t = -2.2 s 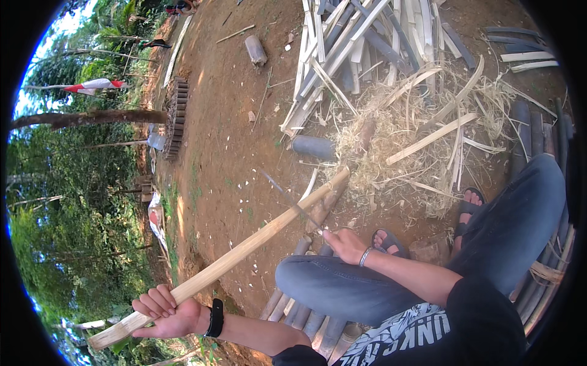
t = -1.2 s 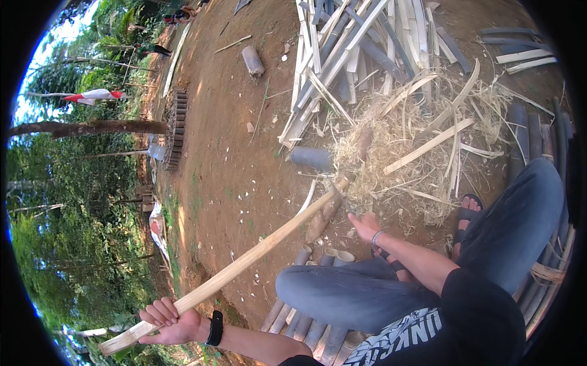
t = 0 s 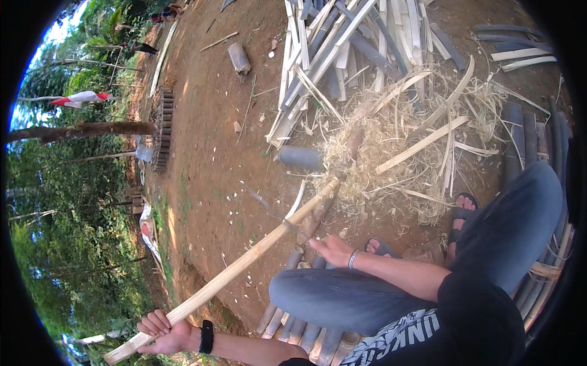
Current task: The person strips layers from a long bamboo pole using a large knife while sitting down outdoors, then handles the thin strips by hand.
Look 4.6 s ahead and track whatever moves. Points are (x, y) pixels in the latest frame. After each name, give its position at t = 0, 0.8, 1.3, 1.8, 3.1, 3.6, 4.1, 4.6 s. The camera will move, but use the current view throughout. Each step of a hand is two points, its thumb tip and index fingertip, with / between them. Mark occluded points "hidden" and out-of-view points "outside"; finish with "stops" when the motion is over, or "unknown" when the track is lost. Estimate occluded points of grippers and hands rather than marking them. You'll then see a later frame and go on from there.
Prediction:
long split bamboo strip: (234, 271) (227, 274) (219, 287) (219, 286) (228, 277) (228, 278) (233, 282) (232, 273)
large knife with wooden handle: (287, 222) (270, 250) (270, 243) (281, 235) (292, 232) (278, 240) (304, 218) (299, 221)
left hand: (137, 353)/(154, 340) (129, 353)/(148, 338) (131, 358)/(151, 344) (130, 359)/(150, 343) (130, 357)/(148, 342) (131, 355)/(149, 341) (144, 363)/(161, 348) (131, 352)/(151, 339)
right hand: (311, 243)/(328, 258) (306, 264)/(326, 268) (301, 267)/(323, 272) (307, 262)/(329, 269) (320, 246)/(338, 257) (310, 254)/(333, 263) (323, 238)/(346, 249) (325, 237)/(347, 247)

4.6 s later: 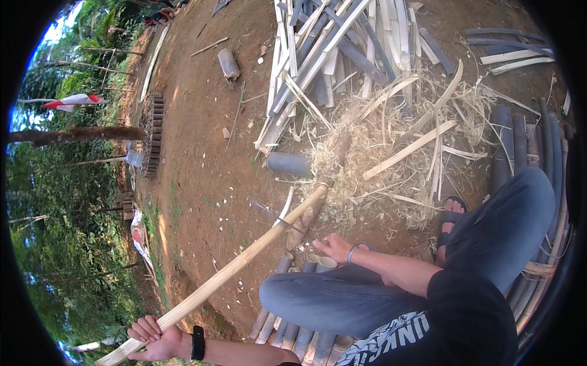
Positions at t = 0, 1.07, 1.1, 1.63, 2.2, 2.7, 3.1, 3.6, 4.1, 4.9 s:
long split bamboo strip: (223, 276) (232, 271) (231, 271) (188, 271) (184, 258) (196, 285) (221, 295) (223, 303) (232, 295) (247, 282)
large knife with wooden handle: (288, 224) (320, 197) (316, 201) (272, 222) (298, 217) (307, 208) (302, 212) (278, 238) (296, 219) (298, 218)
left hand: (126, 354)/(145, 342) (133, 362)/(146, 344) (132, 360)/(146, 344) (103, 325)/(119, 307) (100, 304)/(115, 289) (123, 341)/(139, 328) (152, 365)/(166, 352) outside/(172, 363) unknown
right hand: (314, 241)/(336, 250) (334, 217)/(352, 232) (334, 217)/(352, 232) (298, 244)/(314, 258) (313, 232)/(326, 242) (324, 221)/(342, 234) (324, 221)/(347, 225) (307, 245)/(334, 248) (311, 241)/(336, 253) (325, 231)/(347, 238)

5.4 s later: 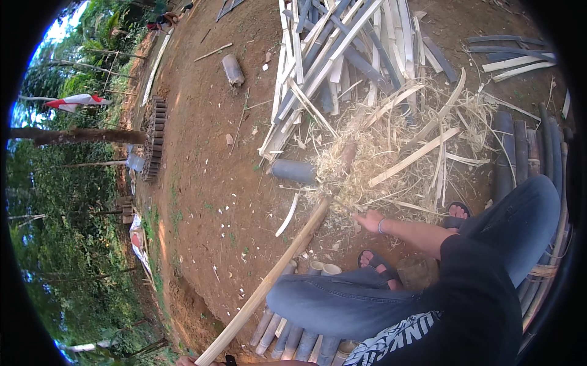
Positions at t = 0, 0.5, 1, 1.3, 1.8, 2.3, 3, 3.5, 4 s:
long split bamboo strip: (259, 295) (256, 302) (241, 313) (249, 315) (252, 317) (259, 309) (257, 302) (245, 303) (214, 319)
large knife with wooden handle: (334, 202) (335, 199) (322, 223) (336, 194) (332, 203) (320, 226) (332, 215) (309, 232) (259, 286)
left hand: outside outside outside outside outside outside outside outside outside/(167, 357)
right hand: (350, 217)/(369, 229) (355, 215)/(375, 226) (341, 233)/(365, 239) (358, 209)/(379, 219) (352, 215)/(375, 224) (340, 236)/(362, 244) (350, 228)/(370, 236) (336, 239)/(357, 246) (295, 288)/(317, 288)

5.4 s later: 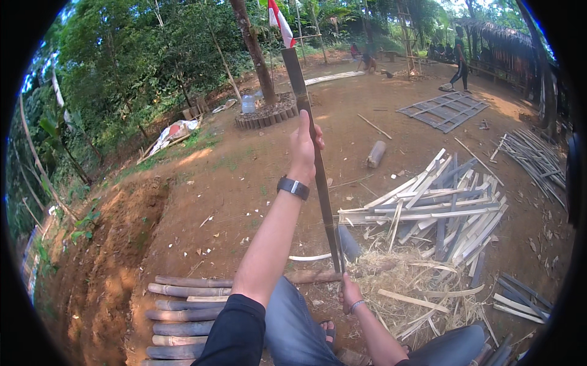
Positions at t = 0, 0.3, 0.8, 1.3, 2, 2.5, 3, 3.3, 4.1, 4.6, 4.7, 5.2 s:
long split bamboo strip: (319, 174) (339, 167) (374, 162) (419, 169) (483, 209) (489, 229) (488, 228) (496, 231) (510, 246) (519, 243) (520, 240) (514, 237)
large knife with wooden handle: (342, 259) (374, 265) (379, 287) stops
left hand: (301, 112)/(317, 133) (333, 120)/(345, 131) (375, 117)/(376, 128) (430, 80)/(432, 101) (449, 248)/(446, 245) (426, 291)/(422, 290) (418, 284)/(405, 284) (416, 287)/(403, 286) (407, 307)/(408, 302) (398, 313)/(400, 309) (403, 310)/(410, 302) (406, 315)/(410, 313)
right hand: (345, 274)/(342, 287) (368, 285)/(378, 287) (380, 274)/(387, 271) (399, 253)/(401, 244) (481, 211)/(479, 206) (498, 218)/(493, 221) (488, 224)/(490, 217) (495, 222)/(492, 223) (523, 221)/(520, 228) (523, 226)/(520, 234) (521, 227)/(518, 234) (514, 224)/(512, 231)

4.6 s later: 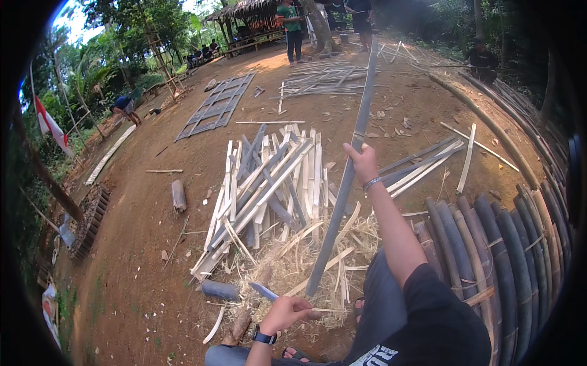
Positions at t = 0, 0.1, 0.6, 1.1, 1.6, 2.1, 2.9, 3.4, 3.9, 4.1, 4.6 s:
long split bamboo strip: (353, 159) (352, 156) (342, 162) (349, 160) (346, 167) (265, 250) (241, 283) (210, 287) (205, 278) (208, 272) (218, 270)
left hand: (312, 310)/(310, 305) (312, 306)/(310, 294) (320, 306)/(321, 299) (321, 307)/(319, 305) (316, 312)/(317, 305) (237, 264)/(238, 254) (215, 270)/(215, 268) (183, 282)/(185, 280) (183, 280)/(185, 280) (185, 278)/(188, 274) (197, 269)/(199, 266)
right hand: (344, 144)/(347, 151) (342, 147)/(346, 154) (332, 153)/(336, 158) (339, 149)/(342, 154) (334, 156)/(337, 160) (264, 260)/(271, 259) (252, 298)/(260, 292) (262, 303)/(269, 300) (266, 295)/(272, 296) (264, 291)/(270, 292) (260, 286)/(266, 285)

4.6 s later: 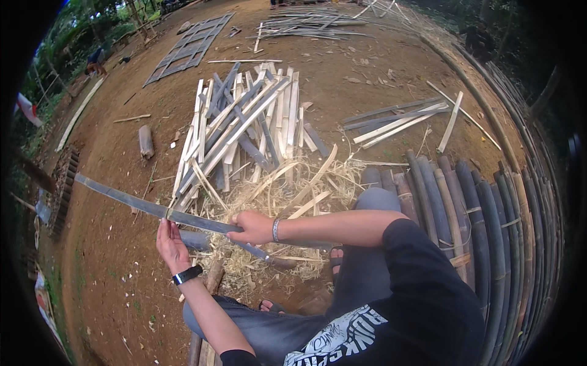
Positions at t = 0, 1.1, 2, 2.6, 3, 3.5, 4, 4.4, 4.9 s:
long split bamboo strip: (183, 219) (174, 156) (174, 78) (186, 150) (187, 148) (184, 129) (196, 119) (189, 116) (188, 104)
left hand: (162, 220)/(164, 217) (151, 162)/(157, 158) (146, 86)/(151, 83) (170, 154)/(172, 153) (170, 154)/(174, 155) (171, 135)/(174, 139) (187, 125)/(189, 124) (186, 124)/(187, 121) (213, 132)/(213, 127)
right hand: (230, 234)/(236, 234) (242, 178)/(263, 182) (244, 110)/(258, 114) (239, 164)/(255, 166) (240, 158)/(259, 160) (248, 151)/(261, 158) (273, 142)/(284, 150) (266, 145)/(282, 153) (256, 142)/(270, 152)

